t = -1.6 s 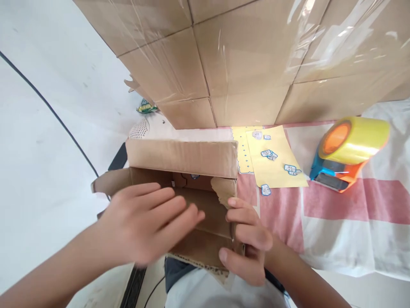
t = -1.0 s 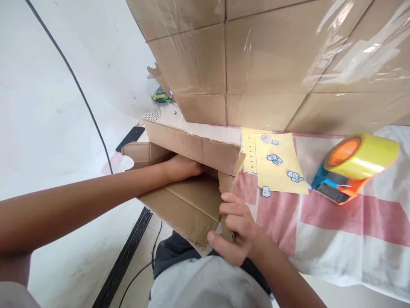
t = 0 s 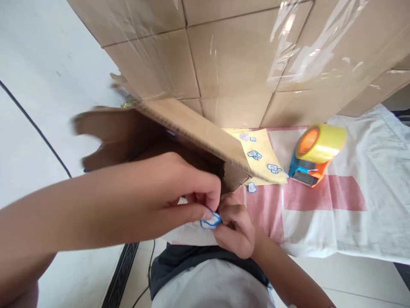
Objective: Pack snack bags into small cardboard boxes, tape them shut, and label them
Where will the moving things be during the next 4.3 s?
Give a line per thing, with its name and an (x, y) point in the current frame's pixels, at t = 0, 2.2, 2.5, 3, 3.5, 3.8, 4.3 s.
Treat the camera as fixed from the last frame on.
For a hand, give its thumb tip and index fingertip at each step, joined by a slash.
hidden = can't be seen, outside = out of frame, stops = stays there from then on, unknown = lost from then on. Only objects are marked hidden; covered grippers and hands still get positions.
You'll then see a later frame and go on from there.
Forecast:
small cardboard box: (173, 145) (190, 156) (188, 165) (190, 158) (183, 164) (191, 154) (191, 152)
right hand: (214, 217)/(224, 227) (227, 196)/(227, 184) (221, 210)/(216, 202) (217, 199)/(249, 167) (218, 189)/(221, 154) (222, 166)/(245, 117) (226, 156)/(214, 141)

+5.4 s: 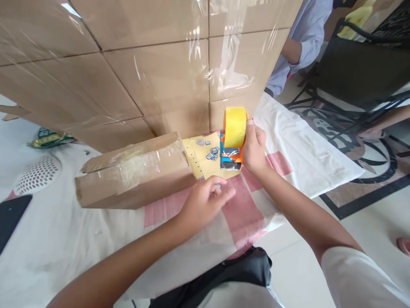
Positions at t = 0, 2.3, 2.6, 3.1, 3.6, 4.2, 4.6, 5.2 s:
small cardboard box: (136, 175) (136, 175) (136, 175) (136, 175) (136, 175) (143, 170) (146, 169) (127, 179)
orange and blue tape dispenser with yellow roll: hidden (230, 150) (246, 140) (246, 145) (247, 138) stops
strip of clear tape: hidden (222, 172) (220, 181) (215, 193) (137, 180) (143, 155) (150, 156) (121, 164)
left hand: (231, 190)/(226, 192) (224, 181)/(222, 186) (223, 179)/(217, 190) (214, 190)/(214, 204) (145, 200)/(164, 200) (165, 180)/(162, 160) (164, 180)/(162, 164) (147, 190)/(136, 175)

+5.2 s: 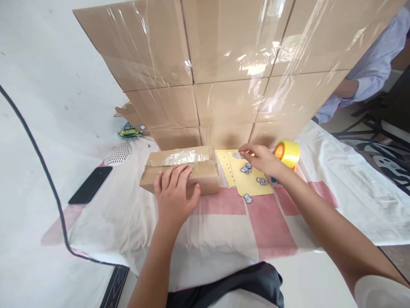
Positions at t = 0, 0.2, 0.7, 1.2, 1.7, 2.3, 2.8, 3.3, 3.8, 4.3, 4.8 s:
blue and white sticker: (236, 155) (236, 155) (236, 155) hidden hidden (247, 156) (242, 166) (245, 169) stops
left hand: (195, 183)/(192, 169) (201, 196)/(202, 193) (250, 170)/(244, 161) (241, 155)/(240, 158) (234, 155)/(233, 156) (245, 151)/(243, 163) (239, 159)/(235, 172) (240, 166)/(239, 174) (244, 171)/(245, 167) (242, 170)/(245, 168) (237, 164)/(238, 163)
right hand: (240, 153)/(237, 154) (254, 165)/(247, 166) (262, 162)/(256, 160) (261, 163)/(255, 160) (260, 163)/(254, 162) (253, 158)/(249, 161) (245, 167)/(247, 170) (249, 163)/(249, 167) (248, 167)/(251, 171) (248, 168)/(250, 173) (253, 170)/(254, 175)

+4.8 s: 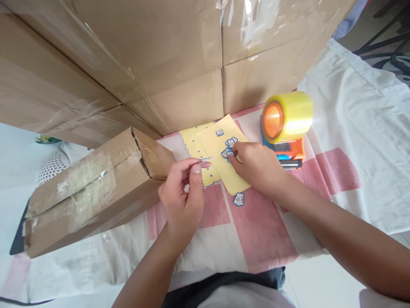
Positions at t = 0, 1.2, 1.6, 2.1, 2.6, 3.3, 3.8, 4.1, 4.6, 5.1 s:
small cardboard box: (97, 192) (97, 192) (97, 192) (97, 192) (97, 192) (97, 192) (97, 192) (97, 192) (99, 183) (100, 184)
blue and white sticker: (227, 154) (214, 161) (216, 162) (215, 164) (225, 160) (216, 159) (213, 166) (193, 168) (164, 179) (161, 177)
left hand: (197, 168)/(200, 163) (210, 173)/(217, 162) (211, 174)/(216, 172) (205, 167)/(208, 174) (202, 162)/(203, 171) (217, 175)/(217, 170) (204, 178)/(205, 171) unknown
right hand: (236, 154)/(238, 160) (219, 166)/(226, 170) (220, 164)/(226, 171) (222, 168)/(230, 172) (229, 157)/(234, 166) (220, 160)/(221, 170) (216, 170)/(215, 174) (200, 161)/(200, 167) (170, 167)/(170, 173) (163, 177)/(156, 158)

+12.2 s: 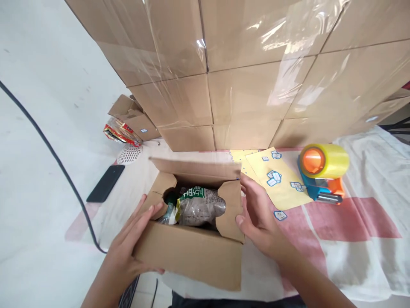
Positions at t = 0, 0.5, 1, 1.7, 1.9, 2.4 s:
small cardboard box: (194, 218) (196, 202) (193, 197) (192, 184) stops
orange and blue tape dispenser with yellow roll: (323, 171) (323, 171) (323, 171) (321, 173) (317, 163) (308, 170)
left hand: (163, 269)/(152, 209) (173, 215)/(183, 208) (186, 213)/(184, 203) (275, 246)/(282, 243) (301, 213)/(289, 215) (283, 202)/(273, 193)
right hand: (236, 214)/(238, 183) (248, 212)/(256, 172) unknown

